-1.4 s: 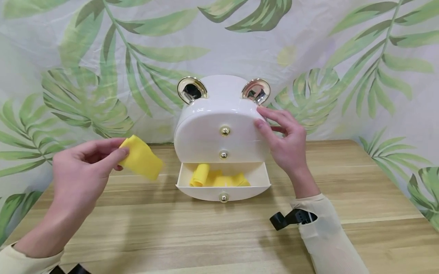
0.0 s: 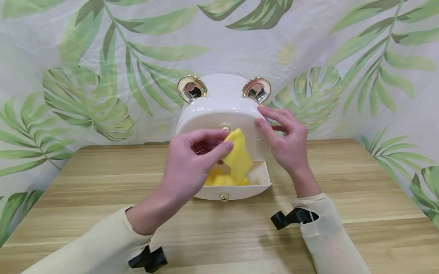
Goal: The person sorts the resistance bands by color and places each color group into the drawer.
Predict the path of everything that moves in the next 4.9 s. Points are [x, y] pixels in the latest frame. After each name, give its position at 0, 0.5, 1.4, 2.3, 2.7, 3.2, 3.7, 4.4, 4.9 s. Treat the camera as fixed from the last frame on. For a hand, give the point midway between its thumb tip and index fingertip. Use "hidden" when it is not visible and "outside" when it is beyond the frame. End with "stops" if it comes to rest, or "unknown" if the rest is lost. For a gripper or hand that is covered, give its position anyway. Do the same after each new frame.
yellow resistance band: [237, 156] [248, 160] [240, 169] [221, 175] [218, 176] stops
left hand: [224, 141] [244, 143] [226, 159] [199, 173] [195, 166] [190, 168] [215, 201] [216, 198] [216, 192]

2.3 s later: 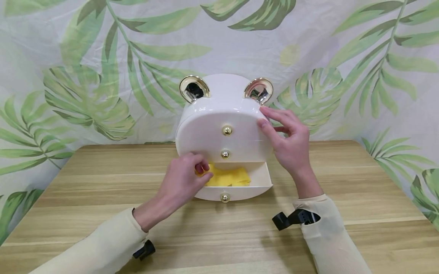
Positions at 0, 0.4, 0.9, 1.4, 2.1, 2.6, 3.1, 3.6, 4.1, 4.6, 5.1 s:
white drawer with gold knob: [225, 187] [225, 187] [225, 187] [225, 187] [225, 188] [225, 184] [225, 179] [225, 174] [225, 172] stops
left hand: [200, 174] [196, 166] [192, 169] [216, 202] [217, 199] [217, 193] [217, 187] [216, 181] [216, 177] [216, 174] [217, 172]

